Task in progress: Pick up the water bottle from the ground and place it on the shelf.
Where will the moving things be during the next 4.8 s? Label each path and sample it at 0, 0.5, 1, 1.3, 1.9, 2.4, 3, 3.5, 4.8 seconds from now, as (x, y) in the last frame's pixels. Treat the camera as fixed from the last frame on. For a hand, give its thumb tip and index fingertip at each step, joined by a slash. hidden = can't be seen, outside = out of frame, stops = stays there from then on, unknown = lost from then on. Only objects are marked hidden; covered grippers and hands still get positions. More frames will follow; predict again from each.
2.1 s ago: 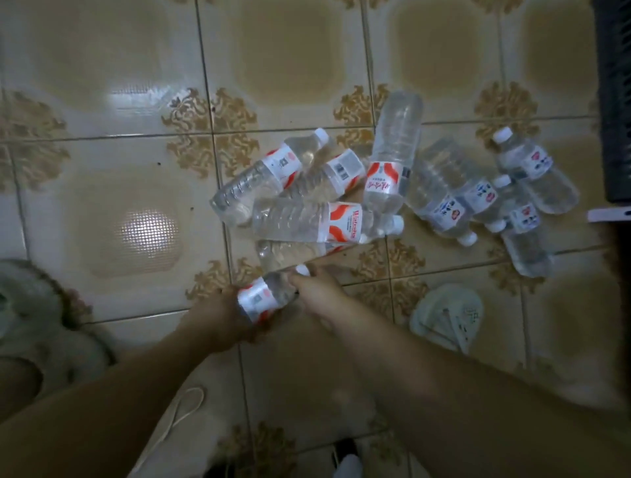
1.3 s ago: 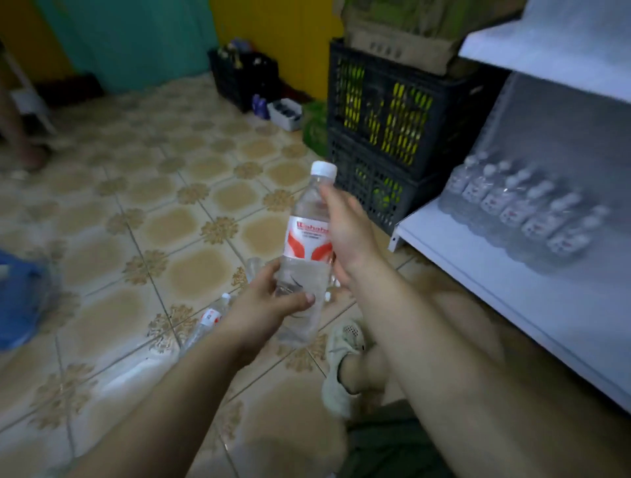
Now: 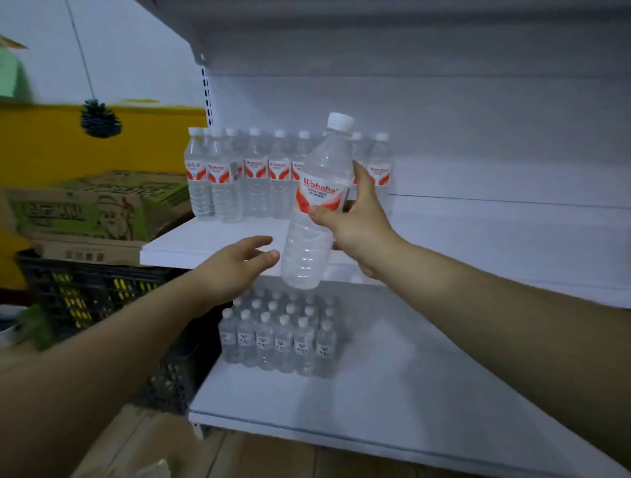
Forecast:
clear water bottle with red and white label: (317, 204) (287, 190) (257, 180) (255, 178) stops
left hand: (279, 248)/(276, 234) (245, 238)/(234, 231) (244, 239)/(236, 228) (244, 239)/(236, 228) (243, 239)/(236, 227) (214, 272)/(205, 252) outside unknown
right hand: (306, 211)/(345, 160) (277, 203)/(298, 172) (249, 202)/(272, 176) (248, 201)/(269, 177) (246, 209)/(270, 183) (228, 224)/(248, 203) outside outside outside

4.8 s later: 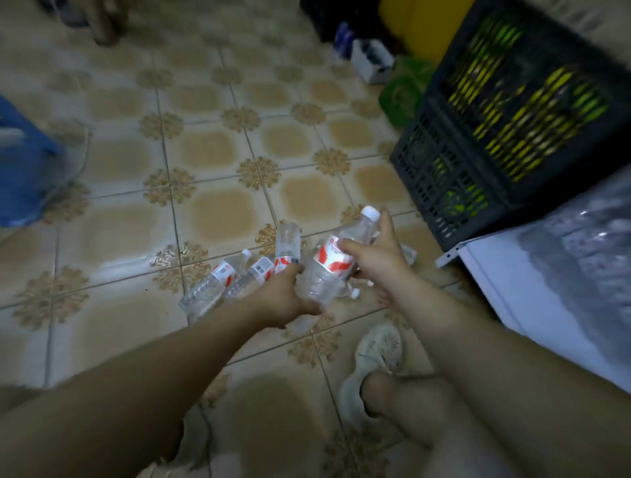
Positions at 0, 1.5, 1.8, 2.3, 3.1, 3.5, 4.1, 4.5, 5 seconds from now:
clear water bottle with red and white label: (331, 264) hidden outside outside outside stops
left hand: (324, 304)/(310, 263) outside outside outside outside outside (432, 338)/(397, 226) (248, 321)/(227, 267) (256, 311)/(245, 293)

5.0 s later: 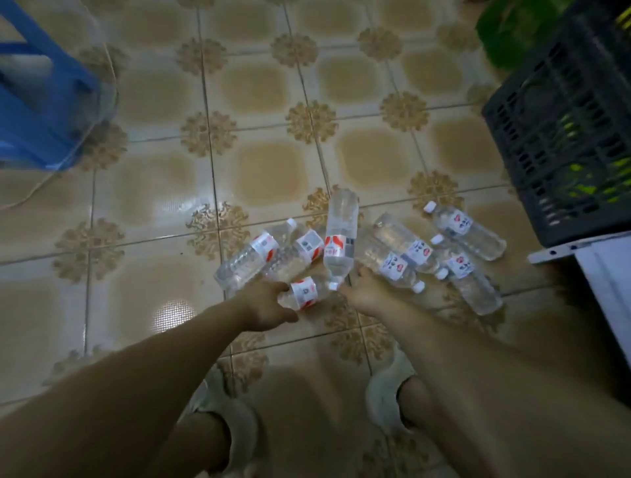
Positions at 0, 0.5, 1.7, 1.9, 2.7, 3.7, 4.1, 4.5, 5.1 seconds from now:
left hand: (300, 312)/(288, 282) (302, 295)/(291, 265) unknown

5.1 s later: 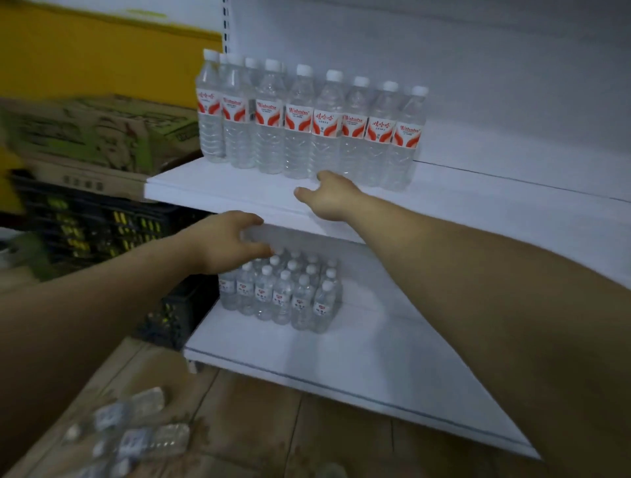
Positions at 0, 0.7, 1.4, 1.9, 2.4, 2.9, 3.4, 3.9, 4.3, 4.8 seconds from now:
clear water bottle with red and white label: outside outside outside outside outside outside (271, 209) (418, 154) (390, 148) (361, 137)
left hand: (281, 249)/(263, 216) outside outside outside outside outside (266, 295)/(273, 233) (356, 219)/(346, 185) (327, 201)/(308, 195) (323, 202)/(314, 190)
right hand: (295, 185)/(321, 170) outside outside outside outside outside (245, 187)/(316, 103) (397, 155)/(442, 105) (376, 152)/(408, 119) (348, 160)/(375, 135)

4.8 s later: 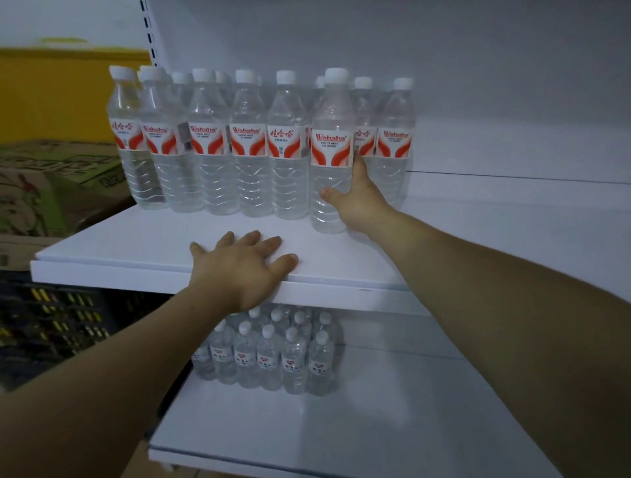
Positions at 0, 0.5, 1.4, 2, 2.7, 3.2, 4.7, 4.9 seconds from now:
left hand: (292, 250)/(281, 231) (292, 252)/(280, 232) (195, 375)/(183, 297) unknown
right hand: (320, 186)/(351, 147) (311, 196)/(343, 154) (227, 225)/(277, 192) unknown

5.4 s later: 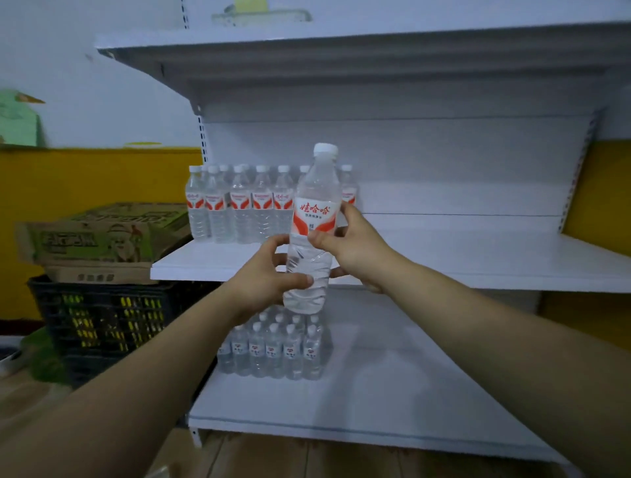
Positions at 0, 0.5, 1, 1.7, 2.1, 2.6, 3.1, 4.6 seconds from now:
clear water bottle with red and white label: (314, 231) (345, 215) (332, 209) (328, 205) (327, 205) (327, 205) (327, 205) hidden
left hand: (311, 278)/(301, 241) (299, 259)/(288, 252) (301, 259)/(293, 251) (303, 258)/(293, 252) (296, 262)/(285, 249) (225, 352)/(206, 317) outside outside
right hand: (307, 233)/(319, 203) (339, 219)/(354, 196) (327, 228)/(342, 202) (323, 223)/(339, 200) (313, 230)/(327, 217) (231, 279)/(251, 253) (69, 436)/(103, 381) outside

